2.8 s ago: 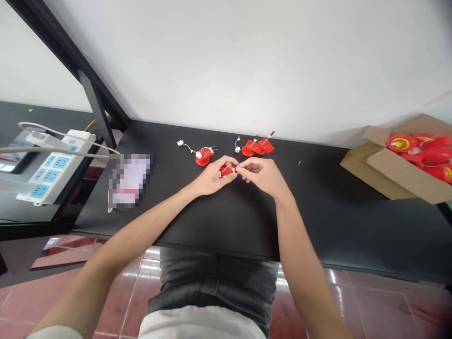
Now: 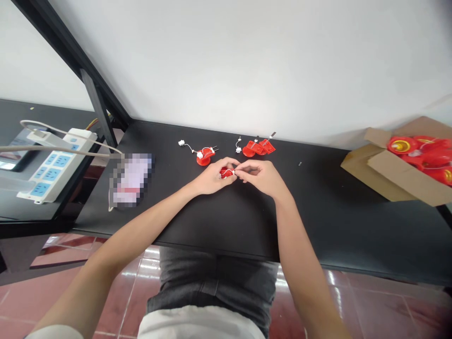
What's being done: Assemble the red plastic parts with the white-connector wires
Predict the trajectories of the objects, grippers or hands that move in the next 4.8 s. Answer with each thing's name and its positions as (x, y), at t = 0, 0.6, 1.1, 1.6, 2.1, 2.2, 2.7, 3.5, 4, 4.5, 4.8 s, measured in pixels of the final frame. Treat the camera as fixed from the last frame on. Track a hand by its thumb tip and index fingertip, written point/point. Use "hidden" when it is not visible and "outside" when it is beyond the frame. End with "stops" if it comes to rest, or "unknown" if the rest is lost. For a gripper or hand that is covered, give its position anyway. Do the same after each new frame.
left hand: (237, 178)/(240, 168) (237, 174)/(239, 168) (237, 175)/(239, 168) (232, 166)/(231, 164) (229, 161)/(229, 162) (228, 161)/(230, 162) (227, 161)/(228, 163) (226, 162)/(225, 167) (225, 165)/(225, 168) (224, 167)/(221, 172) (225, 164)/(222, 167)
right hand: (235, 173)/(234, 174) (237, 172)/(235, 176) (235, 172)/(235, 176) (235, 170)/(235, 165) (231, 170)/(230, 166) (231, 170)/(230, 165) (230, 169)/(228, 165) (227, 169)/(226, 166) (232, 170)/(225, 165) (230, 170)/(229, 164) (231, 169)/(233, 162)

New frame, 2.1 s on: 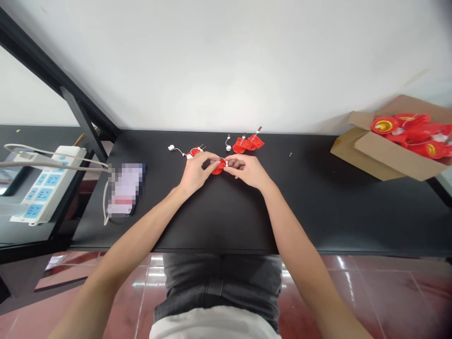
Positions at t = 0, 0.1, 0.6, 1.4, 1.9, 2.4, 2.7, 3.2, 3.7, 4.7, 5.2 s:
left hand: (220, 161)/(220, 162) (219, 162)/(221, 162) (218, 162)/(219, 163) (217, 163)/(218, 167) (216, 165)/(217, 169) (216, 167)/(214, 173) (216, 165)/(214, 168) (217, 166)/(216, 172) (218, 167)/(217, 171) (222, 174)/(225, 160) (225, 174)/(226, 165)
right hand: (223, 169)/(221, 166) (223, 169)/(222, 165) (221, 168)/(220, 165) (219, 169)/(218, 166) (224, 170)/(217, 166) (222, 170)/(221, 164) (223, 168)/(224, 162) (222, 168)/(224, 162) (225, 170)/(226, 162) (228, 172)/(226, 174) (230, 174)/(228, 178)

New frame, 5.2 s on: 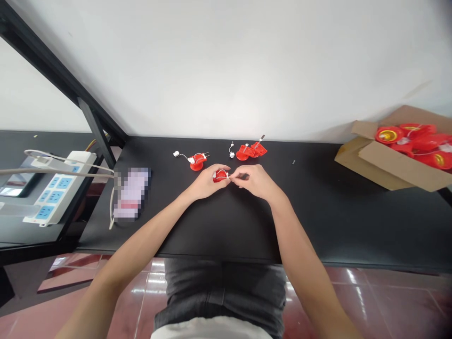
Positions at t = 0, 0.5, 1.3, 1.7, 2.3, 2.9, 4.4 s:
red plastic part with white-connector wire: (220, 175) (220, 174) (223, 173) (226, 172) (236, 164) (211, 168) (215, 153)
red plastic part: (244, 153) (244, 153) (244, 153) (244, 153) (244, 153) (243, 153) (232, 177)
left hand: (228, 180)/(229, 171) (228, 177)/(230, 171) (224, 178)/(228, 165) (224, 179)/(228, 162) (200, 161)/(199, 148) (215, 165)/(213, 164) (234, 186)/(234, 174)
right hand: (233, 181)/(231, 184) (231, 178)/(229, 181) (233, 180)/(235, 169) (229, 175)/(227, 170) (238, 169)/(240, 159) (250, 154)/(250, 148) (235, 164)/(224, 158)

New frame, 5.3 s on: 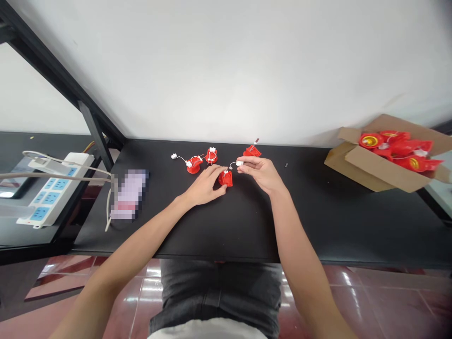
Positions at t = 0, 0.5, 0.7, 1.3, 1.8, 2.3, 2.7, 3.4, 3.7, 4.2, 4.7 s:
short wire with white connectors: (235, 164) (235, 171) (233, 173) (229, 176) (229, 175) (230, 174) (229, 175) (226, 176) (223, 178) stops
right hand: (238, 168)/(236, 160) (237, 165)/(233, 164) (234, 169)/(230, 165) (227, 173)/(228, 173) (226, 172)/(228, 176) (228, 170)/(227, 173) (227, 171)/(227, 174) (232, 183)/(231, 183) (229, 183)/(228, 183) (229, 175)/(228, 176) (227, 178)/(225, 178)

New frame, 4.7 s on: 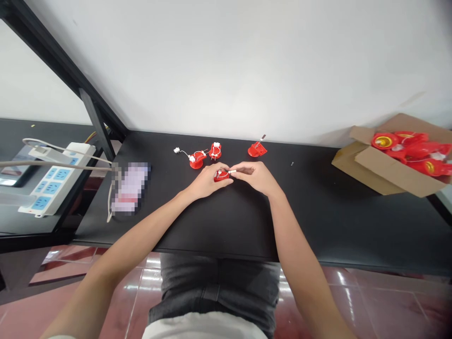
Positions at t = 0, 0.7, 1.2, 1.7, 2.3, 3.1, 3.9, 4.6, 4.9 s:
left hand: (233, 181)/(231, 173) (228, 177)/(230, 171) (226, 171)/(226, 169) (225, 171)/(226, 170) (230, 180)/(228, 176) (228, 176)/(228, 169) (230, 176)/(229, 169) stops
right hand: (231, 175)/(228, 174) (228, 175)/(228, 176) (230, 173)/(225, 177) (228, 174)/(226, 178) (222, 175)/(215, 174) (230, 176)/(231, 182) (232, 176)/(232, 182) (229, 172)/(229, 174) (227, 185)/(223, 172)

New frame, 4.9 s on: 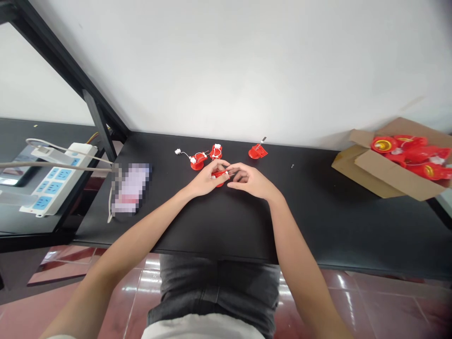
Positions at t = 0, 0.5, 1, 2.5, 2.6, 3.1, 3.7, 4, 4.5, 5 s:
red plastic part: (220, 177) (234, 165) stops
red plastic part: (258, 152) (258, 152) (258, 152) (258, 152) (258, 152) (258, 152) (216, 180) (217, 178) (230, 176) (229, 180)
short wire with white connectors: (221, 174) (234, 162) stops
short wire with white connectors: (183, 153) (183, 153) (182, 151) (196, 145) (210, 151) (224, 166) (241, 160) (245, 162) (237, 171) (235, 174)
left hand: (232, 176)/(230, 169) (217, 164)/(218, 154) (184, 155)/(187, 142) (194, 144)/(194, 135) (207, 152)/(208, 141) (223, 164)/(224, 157) (214, 166)/(217, 164) (228, 186)/(222, 168) (229, 187)/(234, 162) (231, 189)/(237, 164)
right hand: (227, 186)/(224, 173) (233, 169)/(235, 164) (259, 155)/(263, 145) (234, 168)/(232, 158) (231, 167)/(231, 153) (224, 169)/(224, 162) (239, 159)/(239, 154) (245, 160)/(244, 155) (235, 170)/(235, 168) (231, 173)/(233, 173)

